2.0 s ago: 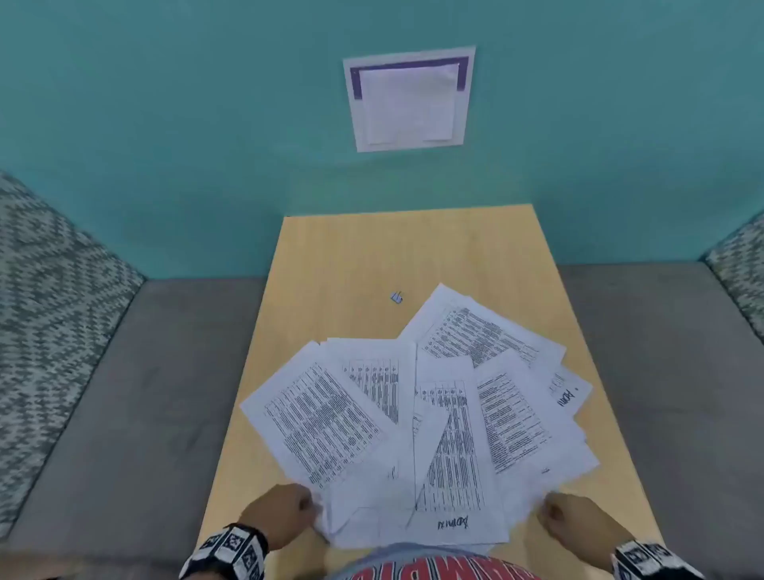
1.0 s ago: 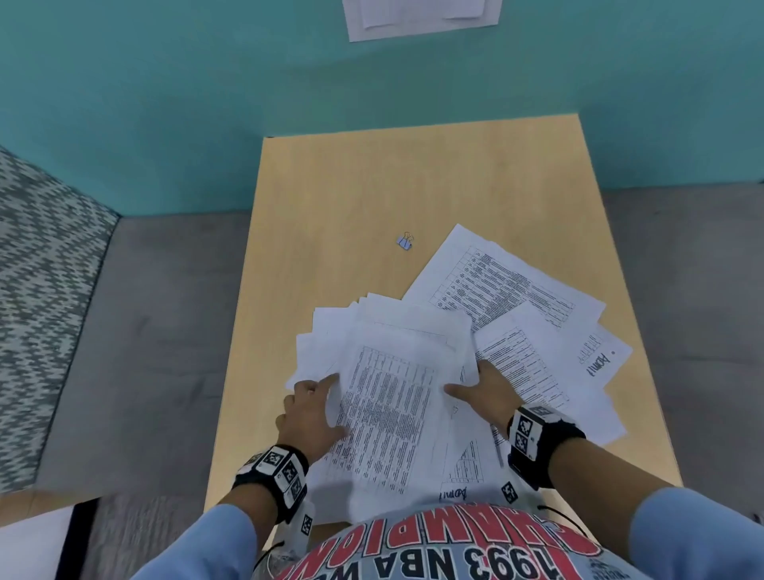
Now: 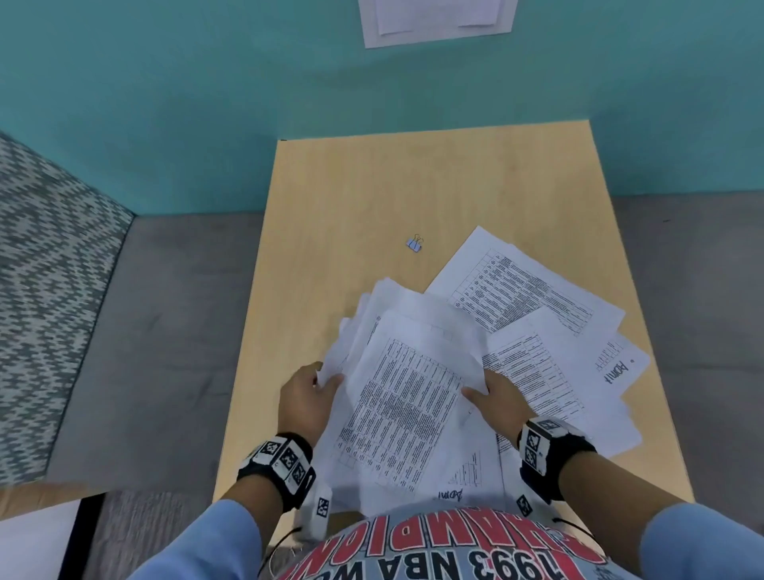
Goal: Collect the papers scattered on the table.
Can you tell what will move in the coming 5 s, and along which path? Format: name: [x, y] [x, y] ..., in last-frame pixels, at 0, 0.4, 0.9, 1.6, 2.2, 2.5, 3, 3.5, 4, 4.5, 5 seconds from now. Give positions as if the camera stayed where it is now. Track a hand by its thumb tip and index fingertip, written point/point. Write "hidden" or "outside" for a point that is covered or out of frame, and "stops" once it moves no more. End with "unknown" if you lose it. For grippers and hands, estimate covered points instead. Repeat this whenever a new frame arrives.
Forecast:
stack of printed white papers: [403, 397] [410, 386] [441, 376] [464, 370] [469, 375] [470, 378] [488, 394] [470, 399] [458, 392] [466, 406] [457, 407]
left hand: [339, 374]/[332, 370] [337, 348]/[338, 343] [385, 411]/[386, 370] [415, 371]/[403, 355] [409, 373]/[407, 361] [420, 389]/[410, 349] [420, 377]/[411, 339] [390, 368]/[368, 370] [384, 413]/[379, 395] [440, 380]/[453, 357] [401, 405]/[414, 381]
right hand: [464, 386]/[463, 376] [475, 382]/[472, 373] [521, 349]/[511, 329] [523, 375]/[560, 399] [508, 372]/[525, 387] [512, 386]/[527, 356] [517, 382]/[519, 370] [584, 405]/[600, 377] [551, 416]/[554, 407] [481, 386]/[475, 388] [503, 393]/[496, 380]

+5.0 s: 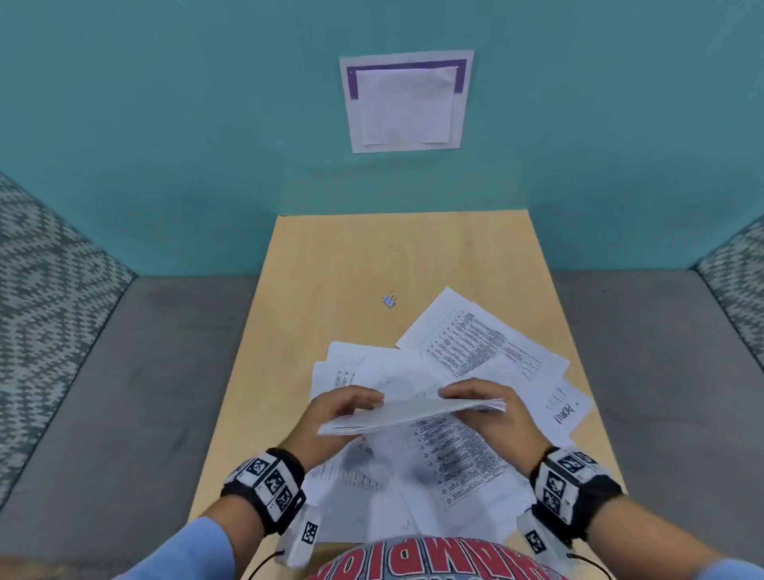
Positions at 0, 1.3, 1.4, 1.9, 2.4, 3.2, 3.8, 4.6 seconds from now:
stack of printed white papers: [412, 415] [314, 387] [314, 388] [314, 394] [315, 393] [316, 411] [256, 451] [299, 435]
bunch of printed white sheets: [487, 349] [468, 402] [464, 402] [493, 366] [483, 358] [528, 417] [433, 486] [492, 455]
left hand: [369, 426]/[380, 403] [278, 384]/[279, 375] [278, 387]/[281, 378] [281, 394]/[282, 385] [284, 393]/[285, 390] [285, 407]/[286, 400] [219, 448]/[221, 442] [266, 419]/[267, 414]
right hand: [452, 409]/[445, 397] [501, 394]/[515, 404] [488, 410]/[514, 416] [522, 358]/[532, 357] [506, 362]/[520, 333] [552, 405]/[552, 400] [470, 459]/[478, 444] [522, 395]/[515, 387]

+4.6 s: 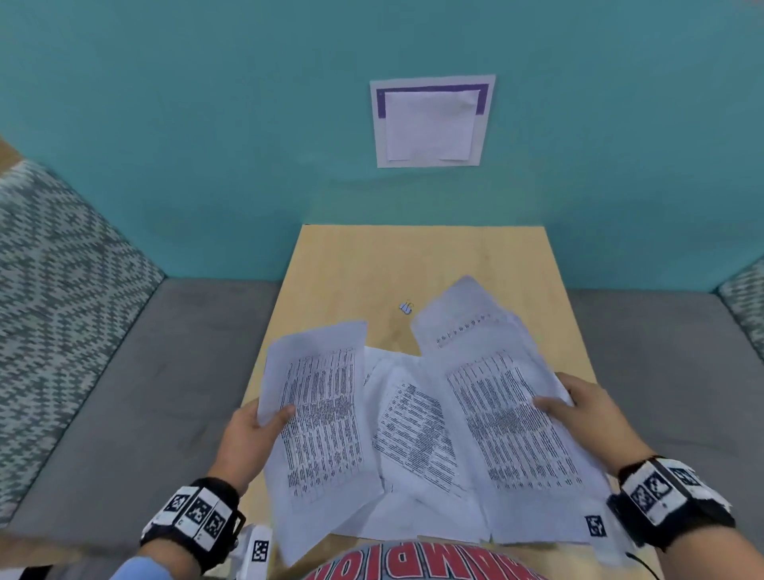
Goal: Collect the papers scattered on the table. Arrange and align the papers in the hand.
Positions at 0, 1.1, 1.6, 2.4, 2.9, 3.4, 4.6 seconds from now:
stack of printed white papers: [320, 425] [441, 393] [456, 374] [445, 374] [447, 382] [446, 384] [442, 376]
left hand: [291, 406]/[292, 403] [359, 344]/[390, 346] [406, 383]/[402, 361] [385, 372]/[384, 352] [389, 376]/[386, 358] [390, 376]/[390, 363] [410, 367]/[406, 367]
right hand: [537, 397]/[530, 389] [495, 367]/[480, 359] [495, 386]/[500, 387] [511, 374]/[512, 357] [506, 385]/[507, 369] [498, 388]/[503, 372] [476, 365]/[472, 364]

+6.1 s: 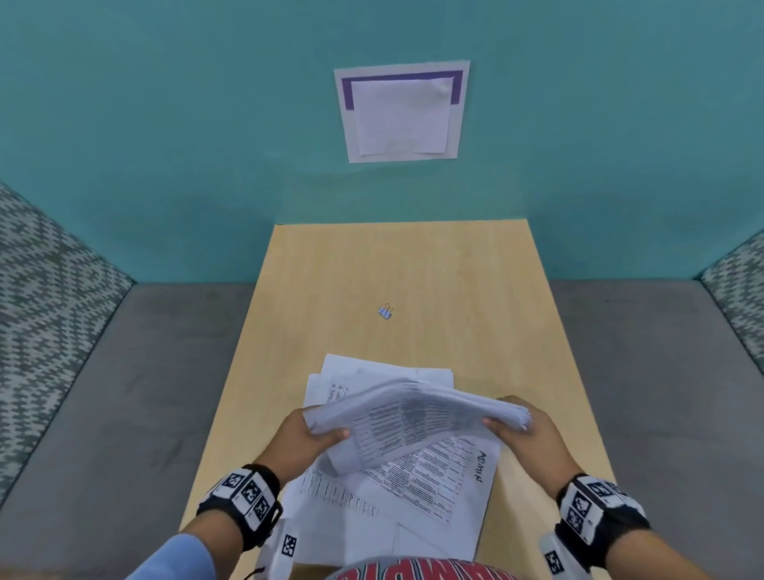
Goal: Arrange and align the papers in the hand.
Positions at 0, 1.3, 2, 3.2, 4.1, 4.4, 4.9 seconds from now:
stack of printed white papers: [412, 419] [410, 408] [412, 395] [418, 405] [374, 413] [228, 415] [194, 409]
printed white sheets marked ADMIN: [408, 484] [408, 484] [408, 484] [408, 484] [408, 484] [356, 466] [342, 459]
left hand: [349, 431]/[349, 411] [333, 421]/[337, 417] [381, 383]/[379, 360] [386, 398]/[383, 382] [341, 421]/[339, 408] [192, 423]/[187, 411] [164, 427]/[159, 415]
right hand: [484, 422]/[486, 413] [499, 426]/[498, 417] [441, 392]/[451, 408] [459, 403]/[457, 392] [410, 406]/[407, 399] [393, 440]/[416, 406] [397, 455]/[408, 447]

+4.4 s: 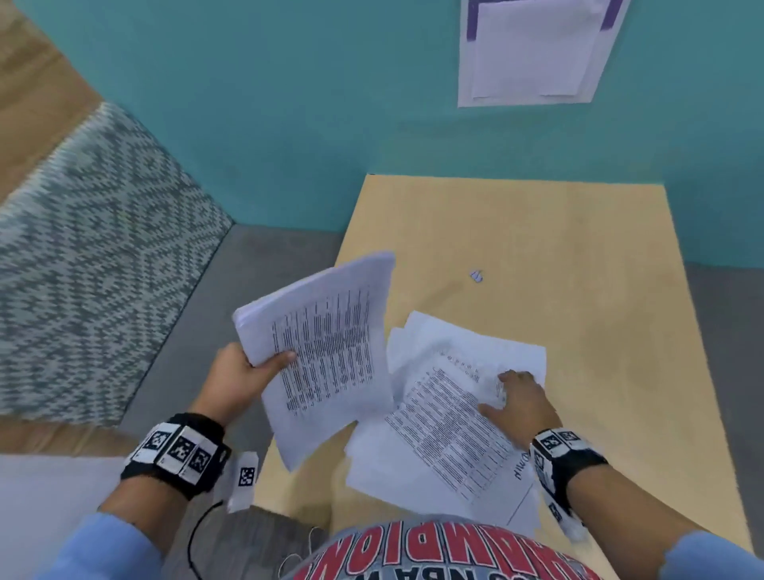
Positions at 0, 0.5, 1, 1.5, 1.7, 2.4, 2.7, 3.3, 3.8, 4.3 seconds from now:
stack of printed white papers: [325, 353] [293, 342] [288, 341] [276, 348] [285, 348] [301, 365] [301, 374] [370, 393] [523, 360] [568, 294]
printed white sheets marked ADMIN: [451, 425] [428, 413] [419, 380] [412, 390] [474, 406] [457, 429] [481, 431] [592, 432] hidden hidden
left hand: [295, 354]/[289, 342] [268, 353]/[264, 342] [261, 349]/[261, 336] [250, 358]/[248, 345] [260, 358]/[258, 345] [273, 373]/[273, 362] [275, 381]/[275, 369] [345, 382]/[344, 371] [430, 340]/[440, 330] [453, 338]/[464, 320]
right hand: [476, 407]/[502, 378] [476, 422]/[488, 416] [441, 394]/[497, 389] [464, 399]/[481, 409] [533, 420]/[550, 443] [503, 439]/[522, 425] [522, 433]/[539, 420] [605, 430]/[601, 418] [594, 371]/[573, 345] [604, 364]/[608, 335]

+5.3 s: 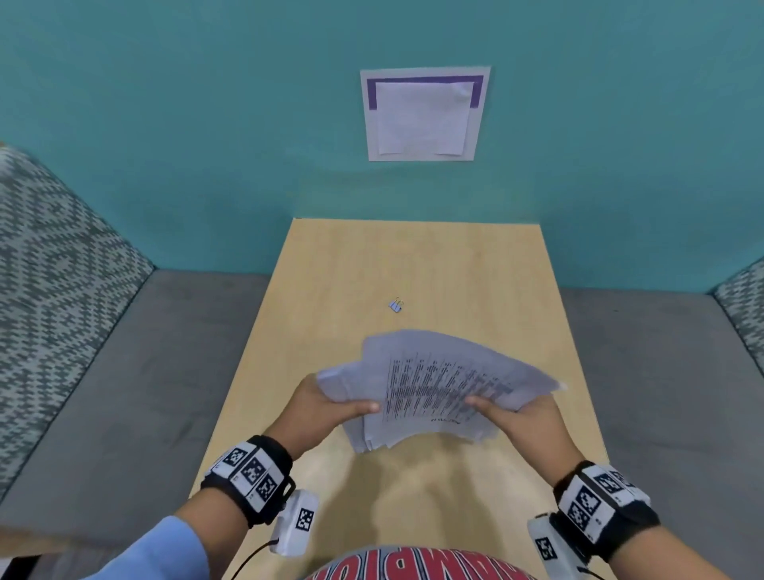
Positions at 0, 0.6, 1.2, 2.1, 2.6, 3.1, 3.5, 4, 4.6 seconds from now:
stack of printed white papers: [430, 389] [425, 404] [427, 385] [427, 391] [427, 408] [423, 368] [420, 360] [421, 364] [424, 375]
left hand: [373, 405]/[371, 379] [369, 404]/[366, 391] [367, 387]/[362, 369] [377, 384]/[376, 346] [399, 377]/[395, 381] [330, 361]/[345, 356] [357, 385]/[358, 368] [344, 374]/[348, 371] [360, 383]/[362, 368]
right hand: [472, 399]/[475, 392] [473, 412]/[471, 405] [477, 388]/[480, 376] [465, 396]/[467, 385] [469, 404]/[472, 396] [512, 375]/[494, 358] [482, 384]/[480, 369] [491, 381]/[489, 377] [490, 394]/[487, 379]

